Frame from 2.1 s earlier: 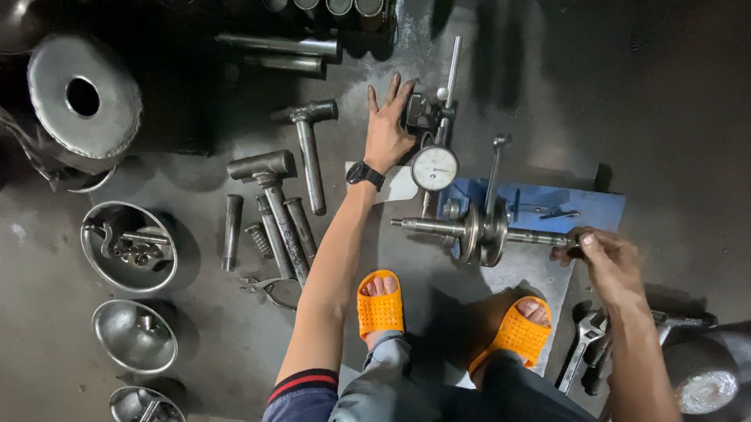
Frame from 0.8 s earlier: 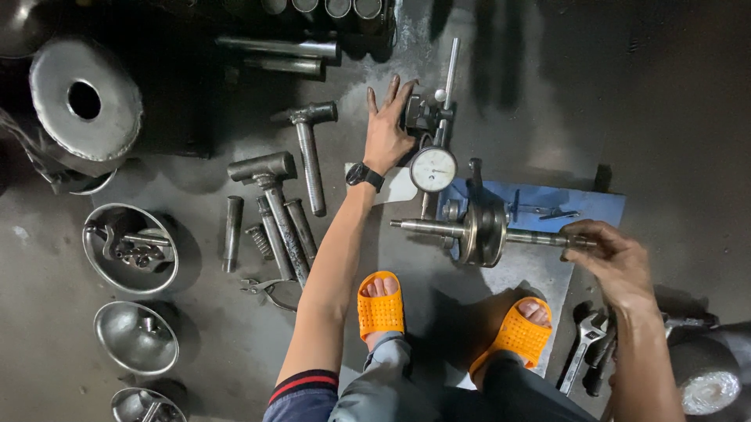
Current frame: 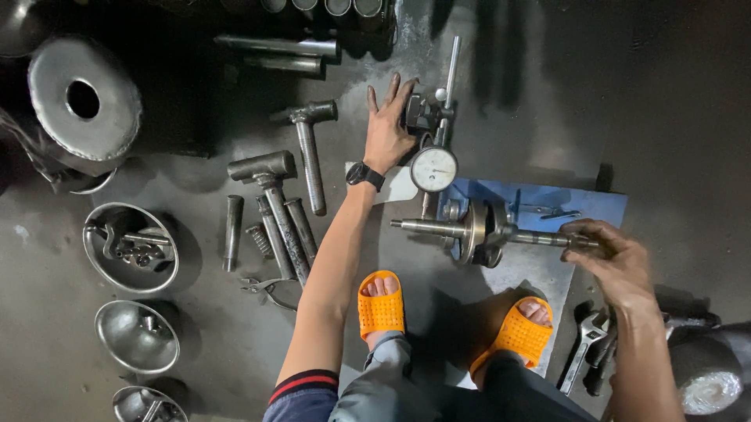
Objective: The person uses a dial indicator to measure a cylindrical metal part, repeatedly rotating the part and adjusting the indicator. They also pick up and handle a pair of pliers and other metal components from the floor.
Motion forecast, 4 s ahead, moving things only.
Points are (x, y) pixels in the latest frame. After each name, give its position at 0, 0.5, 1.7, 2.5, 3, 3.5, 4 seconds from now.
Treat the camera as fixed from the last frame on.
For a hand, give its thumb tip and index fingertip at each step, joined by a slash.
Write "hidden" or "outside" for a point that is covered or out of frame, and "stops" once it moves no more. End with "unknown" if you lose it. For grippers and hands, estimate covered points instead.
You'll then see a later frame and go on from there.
steel crankshaft with connecting rod: (485, 233) (485, 233) (633, 323) outside outside outside (508, 285)
left hand: (418, 134)/(412, 82) (422, 131)/(413, 81) (550, 290)/(578, 283) (431, 193)/(460, 194) (412, 152)/(418, 152) (743, 408)/(738, 357) (440, 281)/(441, 293)
right hand: (565, 260)/(568, 230) (573, 250)/(572, 237) (599, 338)/(656, 290) outside outside outside (563, 302)/(570, 283)

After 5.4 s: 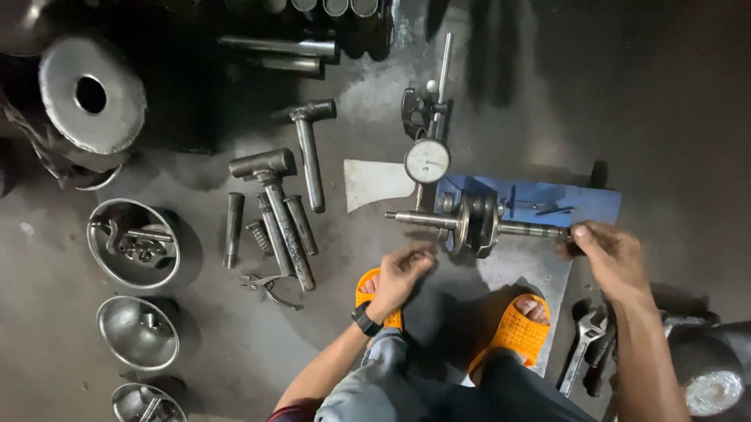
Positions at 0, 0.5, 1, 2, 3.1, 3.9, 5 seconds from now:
steel crankshaft with connecting rod: (475, 225) (475, 225) (475, 226) (477, 226) (476, 226) (474, 227) (495, 308)
left hand: (430, 261)/(435, 247) (442, 279)/(446, 268) (437, 273)/(441, 266) (434, 271)/(441, 264) (433, 271)/(440, 263) (433, 268)/(440, 264) (482, 202)/(528, 219)
right hand: (574, 230)/(563, 240) (563, 239)/(564, 231) (567, 254)/(564, 221) (567, 239)/(560, 243) (569, 236)/(561, 238) (559, 233)/(563, 193) outside/(549, 388)

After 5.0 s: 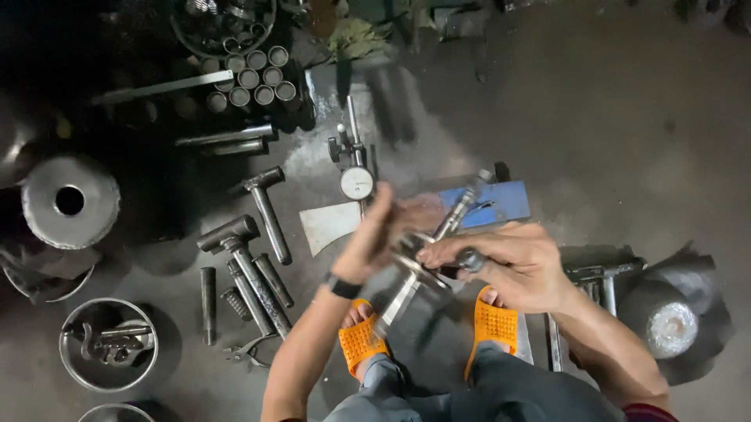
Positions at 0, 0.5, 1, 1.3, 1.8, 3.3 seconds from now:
steel crankshaft with connecting rod: (425, 260) (421, 244) (427, 231) (421, 228) (424, 229) (434, 231)
left hand: (382, 178)/(434, 196) (335, 223)/(359, 211) (367, 245)/(368, 249) (366, 238)/(370, 241) (370, 249)/(378, 250) (382, 273)/(388, 267)
right hand: (453, 266)/(438, 260) (456, 288)/(450, 258) (452, 226)/(446, 213) (443, 224)/(438, 211) (459, 203)/(462, 229) (464, 226)/(459, 211)

